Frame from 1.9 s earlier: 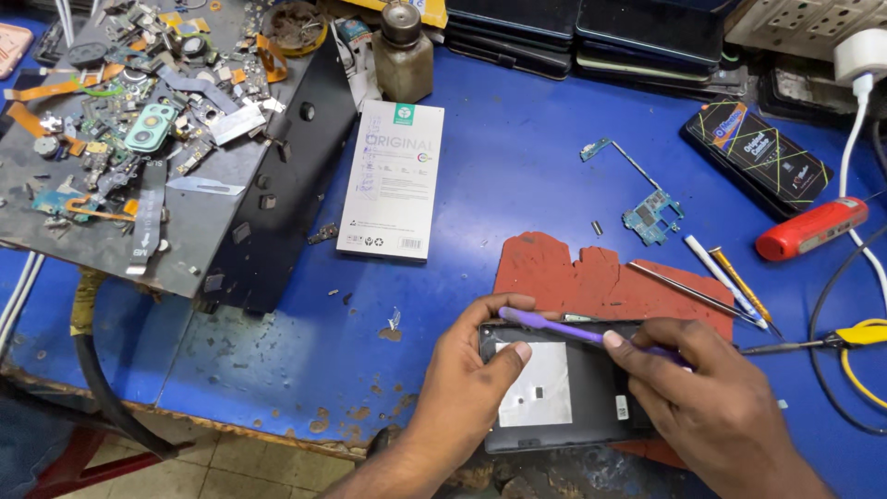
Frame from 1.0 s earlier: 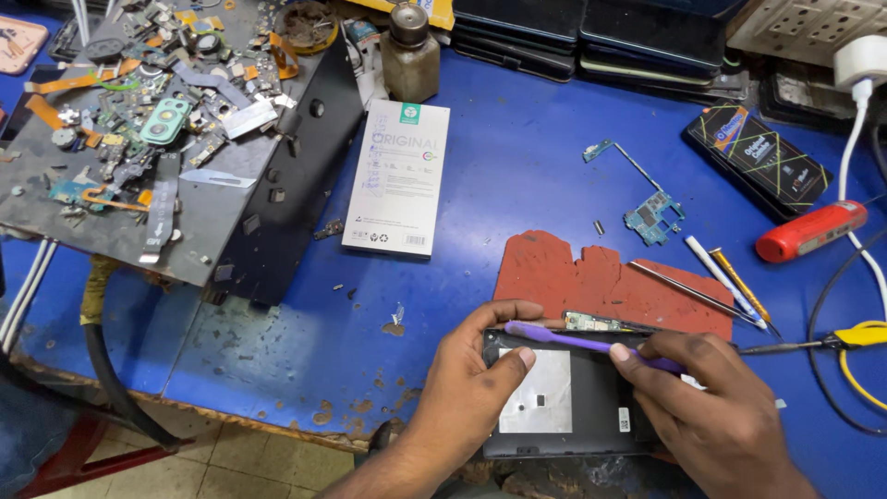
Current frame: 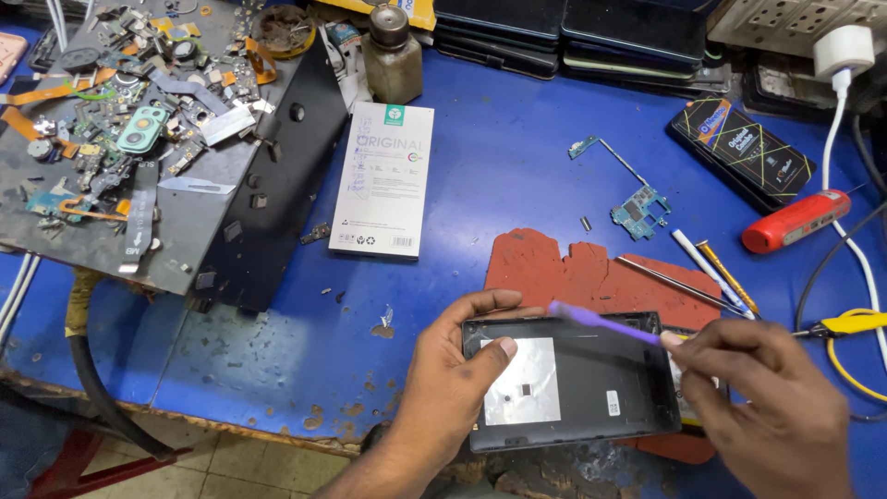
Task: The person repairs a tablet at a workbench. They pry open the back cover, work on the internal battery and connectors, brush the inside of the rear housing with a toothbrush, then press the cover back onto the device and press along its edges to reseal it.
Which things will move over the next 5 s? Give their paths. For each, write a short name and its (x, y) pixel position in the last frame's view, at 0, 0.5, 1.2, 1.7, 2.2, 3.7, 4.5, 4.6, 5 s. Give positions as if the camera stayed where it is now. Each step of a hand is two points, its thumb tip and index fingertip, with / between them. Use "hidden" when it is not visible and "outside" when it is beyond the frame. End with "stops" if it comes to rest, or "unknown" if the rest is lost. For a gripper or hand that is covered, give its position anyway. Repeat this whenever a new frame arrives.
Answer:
purple toothbrush: (635, 333) (607, 352) (669, 340) (752, 329) (739, 295) stops
black tablet back cover: (570, 381) (567, 390) (545, 387) (533, 377) (552, 392) (543, 390) (565, 395) (569, 392) (563, 379)
left hand: (512, 346)/(517, 301) (516, 360)/(520, 302) (488, 357)/(488, 306) (476, 351)/(475, 298) (492, 362)/(497, 320) (480, 368)/(484, 329) (510, 355)/(503, 344) (516, 350)/(505, 343) (516, 429)/(516, 435)
right hand: (680, 362)/(681, 347) (663, 396)/(644, 359) (710, 375)/(711, 359) (798, 363)/(801, 343) (712, 367)/(711, 336) (656, 406)/(684, 382) (671, 405)/(703, 383) (672, 411)/(710, 388) (680, 399)/(714, 343)

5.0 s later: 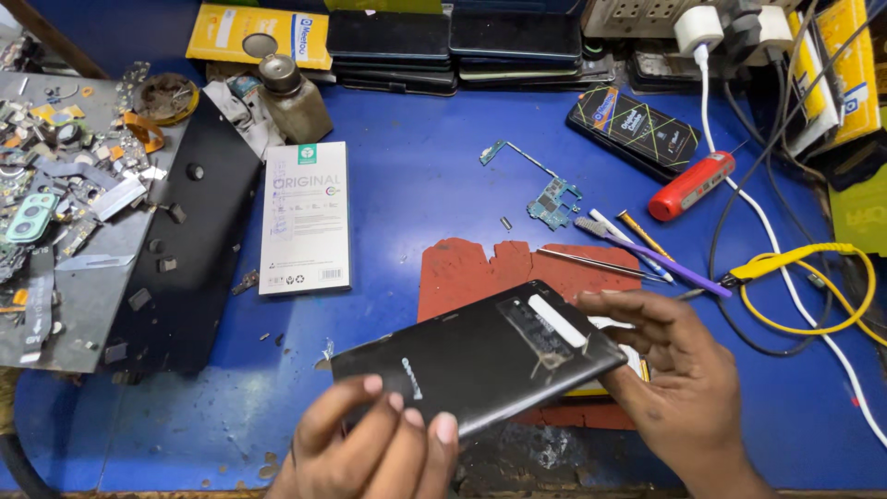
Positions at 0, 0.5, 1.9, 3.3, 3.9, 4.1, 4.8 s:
black tablet back cover: (478, 363) (458, 375) (472, 389) (492, 388) (465, 488) outside outside
left hand: (434, 418)/(430, 424) (424, 456)/(396, 463) (384, 472)/(359, 308) (447, 432)/(441, 361) (411, 491)/(410, 453) outside/(410, 462) outside/(461, 468)
right hand: (595, 360)/(612, 302) (584, 380)/(589, 340) (585, 366)/(584, 304) (603, 383)/(606, 322) (577, 495)/(577, 430) outside/(576, 439) outside/(589, 458)

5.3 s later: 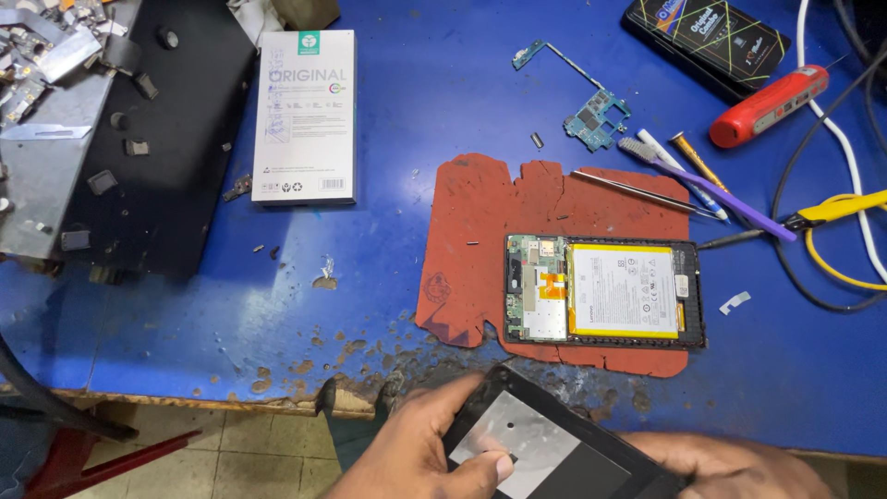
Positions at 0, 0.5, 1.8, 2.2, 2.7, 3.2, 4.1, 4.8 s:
black tablet back cover: (561, 455) (688, 384) (602, 274) (604, 281) (609, 304) (616, 302) (580, 285) (553, 253)
tablet body with battery: (603, 291) (603, 291) hidden hidden hidden hidden (583, 320) (568, 298)
left hand: (497, 460)/(517, 402) (491, 363)/(492, 303) (491, 347)/(507, 313) (494, 356)/(512, 320) (508, 363)/(524, 329) (534, 342)/(552, 294) (513, 319)/(502, 271) (474, 306)/(476, 256)
right hand: outside/(620, 450) (757, 459)/(662, 366) (645, 357)/(591, 296) (647, 361)/(587, 299) (646, 387)/(593, 323) (675, 372)/(624, 293) (636, 342)/(597, 277) (460, 211)/(467, 201)

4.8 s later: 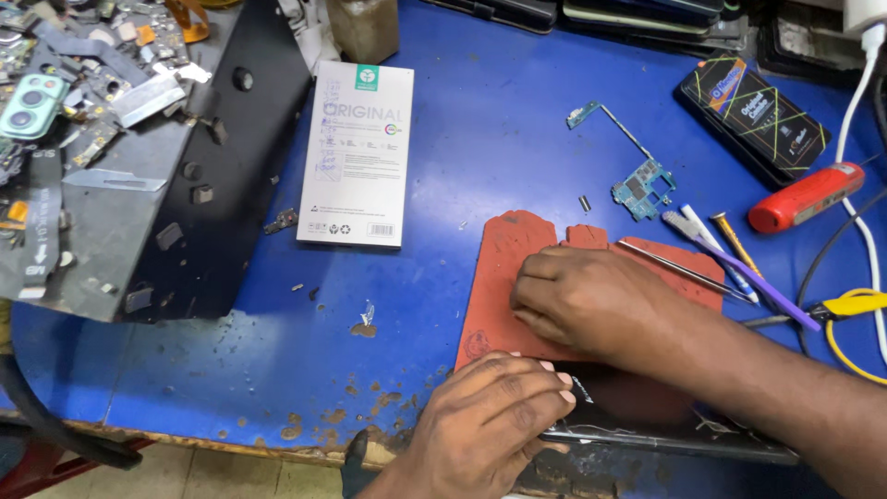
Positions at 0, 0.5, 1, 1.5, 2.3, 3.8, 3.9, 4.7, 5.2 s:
black tablet back cover: (640, 406) (644, 413) (656, 413) (665, 413) (653, 420) (615, 400) (618, 400) (637, 406) (637, 406)
tablet body with battery: (644, 445) (651, 452) (661, 449) (667, 440) (628, 437) hidden hidden hidden hidden
small metallic side button: (517, 308) (517, 308) (600, 310) (701, 313) hidden hidden hidden hidden hidden
left hand: (548, 437)/(562, 398) (552, 439)/(566, 403) (571, 444)/(568, 401) (577, 432)/(569, 391) (583, 437)/(581, 404) (570, 448)/(574, 434) (571, 447)/(575, 434) (572, 442)/(583, 429) (578, 446)/(581, 425)
right hand: (525, 317)/(532, 307) (541, 310)/(533, 295) (551, 316)/(554, 306) (736, 346)/(752, 327) (650, 436)/(717, 437) (611, 432)/(631, 424) (626, 428)/(645, 412) (607, 445)/(616, 423) (620, 456)/(599, 428)

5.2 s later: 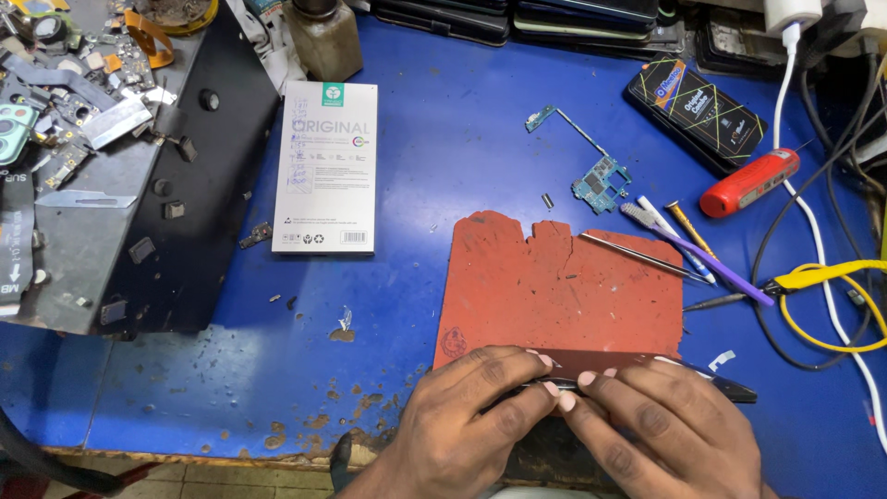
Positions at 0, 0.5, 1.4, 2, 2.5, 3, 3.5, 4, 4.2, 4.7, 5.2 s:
black tablet back cover: (599, 366) (600, 369) (570, 366) (568, 361) (569, 362) (604, 369) (613, 354) (617, 354) (619, 360) (621, 375) (622, 378)
tablet body with battery: hidden hidden hidden hidden hidden (604, 375) (617, 368) (619, 369) (621, 375) (620, 390) (620, 392)
small dark side button: (571, 276) (571, 276) (571, 276) (571, 276) (571, 276) (571, 276) (617, 286) (672, 299) (696, 305) (666, 363) (684, 369)
left hand: (548, 409)/(548, 387) (535, 397)/(542, 372) (538, 379)/(538, 336) (537, 374)/(539, 332) (540, 376)/(539, 333) (539, 380)/(538, 338) (540, 376)/(541, 336) (541, 374)/(541, 338) (540, 381)/(539, 342) (542, 391)/(541, 352) (538, 394)/(537, 359)
right hand: (589, 416)/(567, 391) (575, 420)/(575, 393) (583, 395)/(569, 360) (574, 393)/(564, 358) (575, 392)/(568, 357) (662, 310)/(667, 278) (582, 287)/(577, 274) (685, 248)/(703, 231) (747, 310)/(740, 293) (707, 399)/(694, 379) (710, 375)/(697, 358)

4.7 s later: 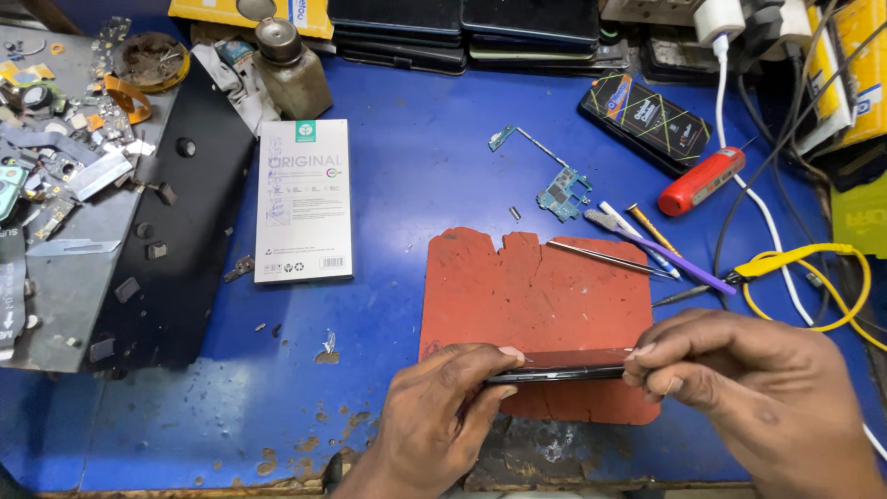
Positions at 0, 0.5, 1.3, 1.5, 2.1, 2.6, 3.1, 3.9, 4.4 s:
black tablet back cover: (582, 363) (584, 367) (581, 362) (576, 360) (559, 348) (558, 345) (554, 345) (553, 341) (560, 344)
tablet body with battery: (582, 377) (583, 380) (581, 376) (573, 374) (529, 371) (527, 370) (525, 371) (543, 365) (554, 362)
small dark side button: (632, 352) (649, 358) hidden hidden hidden hidden hidden hidden hidden
left hand: (514, 386)/(506, 348) (510, 390)/(504, 355) (510, 387)/(507, 352) (510, 383)/(509, 348) (501, 377)/(505, 342) stops
right hand: (666, 380)/(653, 363) (665, 356)/(654, 342) (620, 383)/(643, 347) (590, 388)/(613, 358) (534, 381)/(551, 356) (542, 377)/(553, 356) (538, 377)/(551, 358) (542, 377)/(548, 357) (565, 365)/(583, 341)

